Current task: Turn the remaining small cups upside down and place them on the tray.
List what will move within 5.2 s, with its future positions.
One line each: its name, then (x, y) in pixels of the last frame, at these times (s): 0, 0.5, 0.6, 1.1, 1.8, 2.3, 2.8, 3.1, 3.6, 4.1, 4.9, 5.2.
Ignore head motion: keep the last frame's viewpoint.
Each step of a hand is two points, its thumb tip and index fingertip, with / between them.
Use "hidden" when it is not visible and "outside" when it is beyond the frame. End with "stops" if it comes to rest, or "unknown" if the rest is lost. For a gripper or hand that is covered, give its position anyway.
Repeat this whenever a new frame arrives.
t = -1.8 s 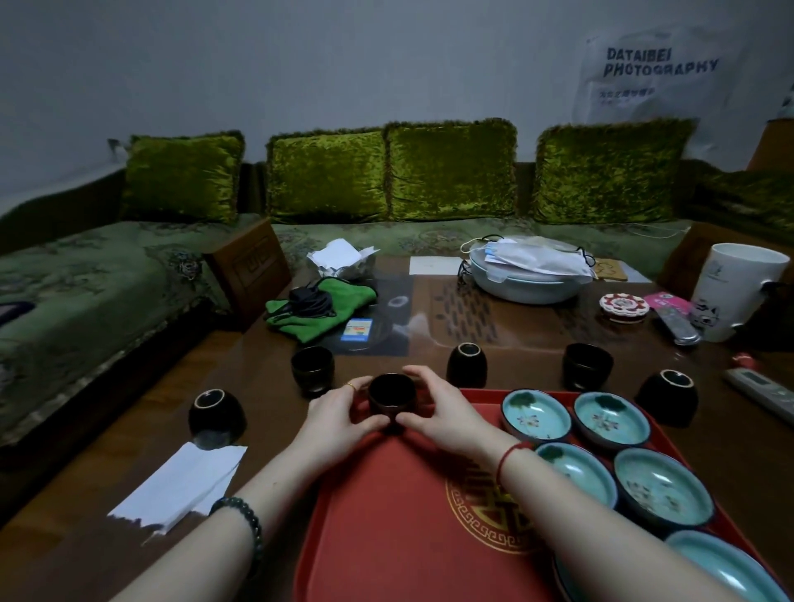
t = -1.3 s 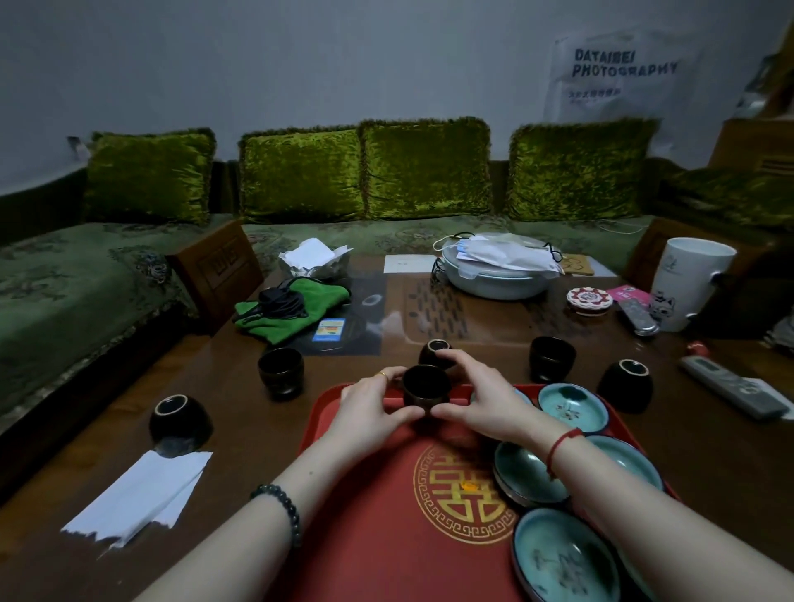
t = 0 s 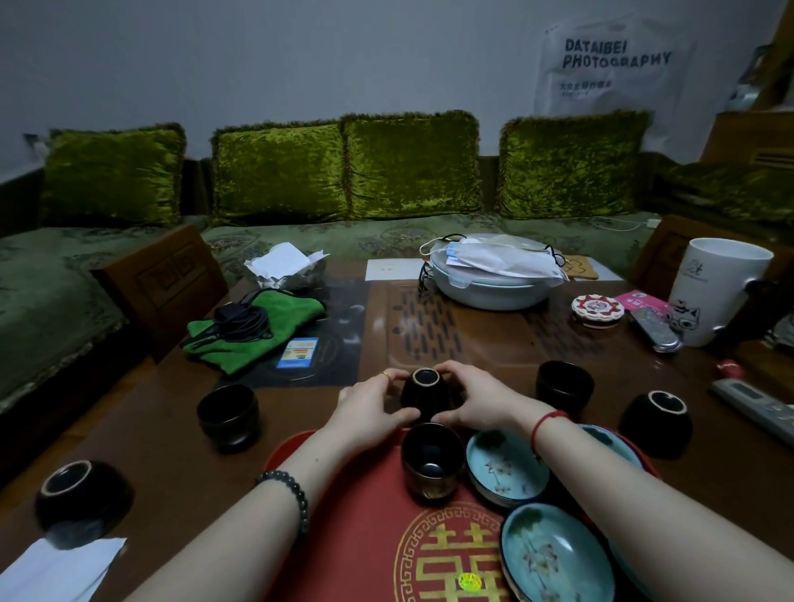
small black cup: (426, 392) (419, 351) (425, 345) (437, 443) (464, 573) (452, 563) stops
small black cup: (83, 498) (83, 498) (83, 498) (83, 498) (83, 498) (83, 498) (83, 498) (83, 498) (83, 498) (83, 498) (66, 476) (103, 497)
left hand: (418, 408)/(412, 371) (419, 374)/(412, 331) (424, 370)/(417, 322) (448, 494)/(418, 412) outside/(433, 505) outside/(429, 511) (431, 581)/(427, 505) (432, 579)/(426, 505) (308, 550)/(298, 469) (53, 525)/(18, 450) (88, 487)/(60, 443) (114, 509)/(121, 458)
right hand: (429, 419)/(426, 370) (429, 380)/(431, 332) (433, 371)/(433, 318) (464, 474)/(452, 381) outside/(472, 480) (445, 590)/(460, 485) (466, 586)/(463, 486) (464, 590)/(460, 488) (362, 577)/(373, 450) (91, 587)/(132, 464) (92, 551)/(134, 450) (107, 577)/(148, 447)

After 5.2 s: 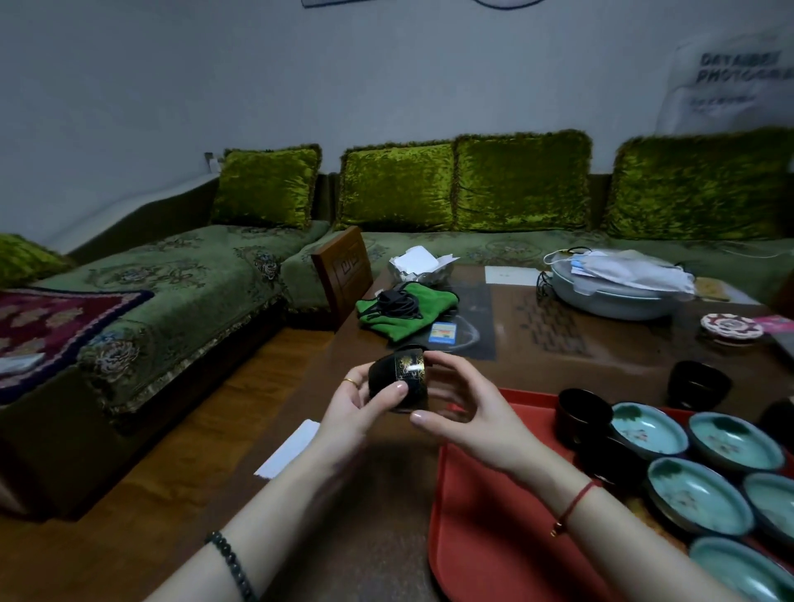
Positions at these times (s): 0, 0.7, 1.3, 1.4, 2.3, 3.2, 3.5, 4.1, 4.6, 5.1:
small black cup: (399, 380) (624, 502) (642, 553) stops
small black cup: (413, 366) (413, 366) (413, 366) (413, 366) (413, 366) (413, 363) (415, 356) (503, 360) (505, 395) (505, 404)
left hand: (400, 389)/(395, 364) (609, 530)/(599, 463) (641, 587)/(623, 508) (641, 588)/(621, 507) (522, 462)/(511, 407) (410, 375)/(397, 351) (412, 367)/(401, 343) (499, 375)/(487, 345) (501, 412)/(490, 380) (500, 400)/(485, 367)
right hand: (409, 421)/(419, 357) (640, 557)/(644, 445) outside/(661, 493) outside/(661, 495) (602, 458)/(613, 387) (414, 379)/(423, 343) (417, 375)/(424, 343) (507, 383)/(510, 342) (506, 413)/(510, 375) (514, 414)/(515, 366)

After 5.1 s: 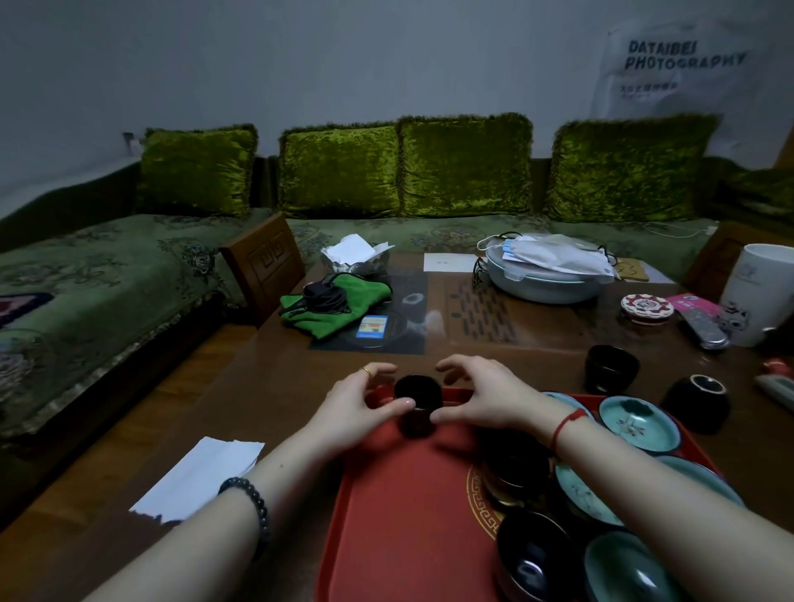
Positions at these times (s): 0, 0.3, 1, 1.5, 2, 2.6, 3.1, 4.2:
small black cup: (610, 370) (610, 370) (610, 370) (611, 366) (582, 325) (450, 367) (423, 441) (424, 454)
left hand: (413, 401)/(400, 365) (441, 369)/(427, 334) (603, 367)/(583, 329) (610, 378)/(592, 345) (579, 345)/(563, 303) (444, 394)/(430, 343) (420, 472)/(410, 418) (523, 408)/(504, 349)
right hand: (427, 414)/(432, 363) (495, 378)/(497, 327) (635, 382)/(642, 337) (614, 380)/(619, 343) (586, 348)/(590, 302) (455, 394)/(457, 340) (426, 465)/(429, 402) (602, 406)/(596, 349)

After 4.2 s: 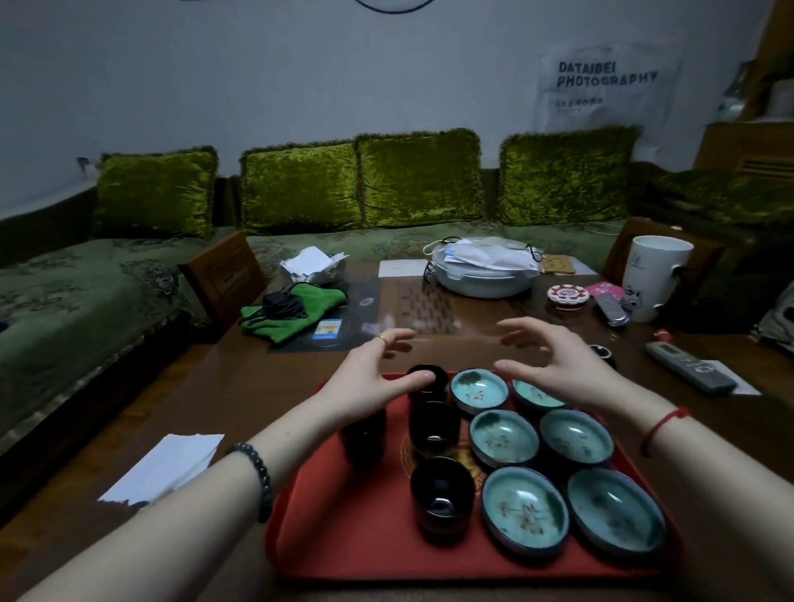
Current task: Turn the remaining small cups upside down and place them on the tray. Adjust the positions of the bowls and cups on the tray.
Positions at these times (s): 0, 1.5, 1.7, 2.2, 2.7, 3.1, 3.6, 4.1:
small black cup: (602, 357) (602, 332) (597, 321) (471, 343) (355, 439) (345, 486) stops
left hand: (431, 376)/(419, 331) (615, 343)/(596, 319) (594, 326)/(585, 304) (479, 371)/(467, 308) (364, 472)/(354, 400) (359, 520)/(345, 449) (354, 524)/(342, 451) (401, 464)/(387, 390)
right hand: (491, 368)/(490, 325) (607, 361)/(616, 321) (606, 350)/(611, 307) (472, 354)/(473, 294) (349, 468)/(348, 381) (342, 519)/(330, 429) (360, 501)/(350, 419) (499, 444)/(498, 379)

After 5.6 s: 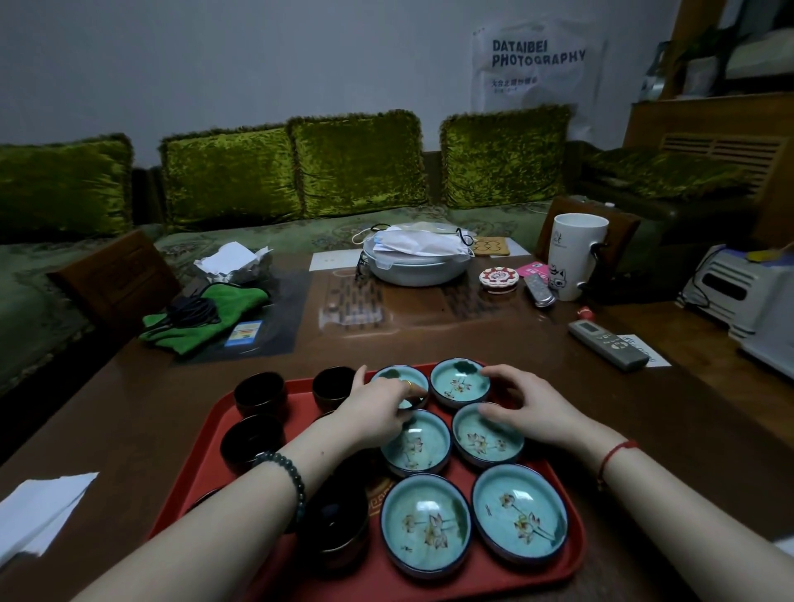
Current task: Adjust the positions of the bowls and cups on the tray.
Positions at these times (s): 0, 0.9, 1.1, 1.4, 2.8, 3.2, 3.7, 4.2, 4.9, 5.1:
small black cup: (335, 387) (335, 387) (335, 387) (335, 387) (335, 387) (335, 387) (323, 389) (314, 391) stops
small black cup: (334, 440) (334, 440) (334, 440) (334, 440) (334, 440) (334, 440) (334, 440) (334, 440) (322, 439) (317, 433)
left hand: (411, 405)/(427, 386) (412, 449)/(403, 394) (415, 444)/(405, 394) (437, 496)/(422, 412) (256, 410)/(242, 353) (248, 406)/(246, 361) (261, 409)/(262, 366) (253, 408)/(253, 364) (247, 464)/(247, 407) (244, 458)/(245, 406)
right hand: (475, 407)/(474, 368) (485, 455)/(484, 394) (482, 455)/(481, 393) (502, 478)/(504, 410) (354, 421)/(352, 354) (340, 399)/(334, 348) (324, 405)/(320, 358) (319, 399)/(318, 354) (323, 460)/(321, 390) (317, 452)/(320, 390)

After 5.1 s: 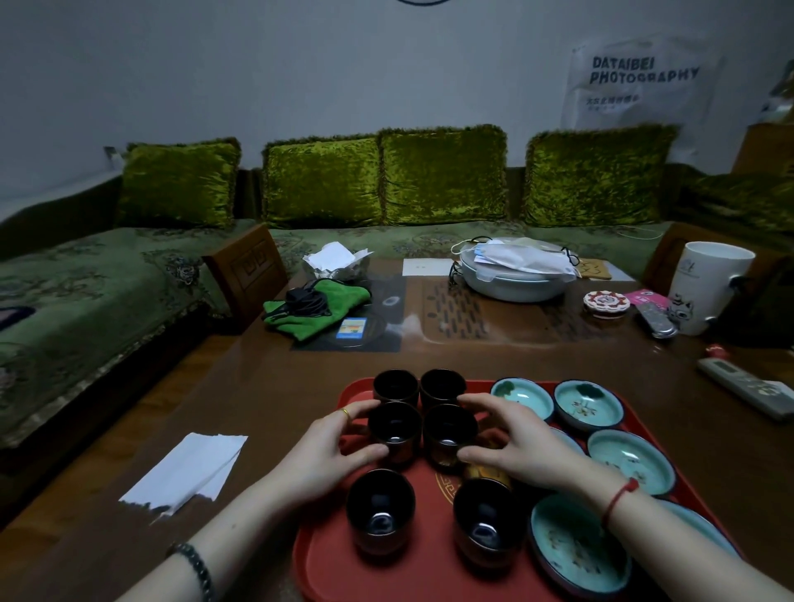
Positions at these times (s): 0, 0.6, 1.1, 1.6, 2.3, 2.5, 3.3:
small black cup: (488, 521) (488, 521) (487, 520) (455, 483) (453, 481) (454, 481) (465, 488)
small black cup: (380, 510) (380, 510) (382, 511) (388, 484) (388, 481) (389, 482) (403, 494)
left hand: (385, 446)/(383, 397) (374, 436)/(371, 395) (390, 551)/(377, 462) (398, 524)/(386, 443) (399, 519)/(384, 436) (403, 516)/(385, 428) outside/(576, 482)
right hand: (454, 453)/(452, 393) (463, 442)/(462, 386) (486, 577)/(478, 465) (446, 517)/(448, 426) (442, 512)/(450, 427) (448, 513)/(456, 423) outside/(682, 497)

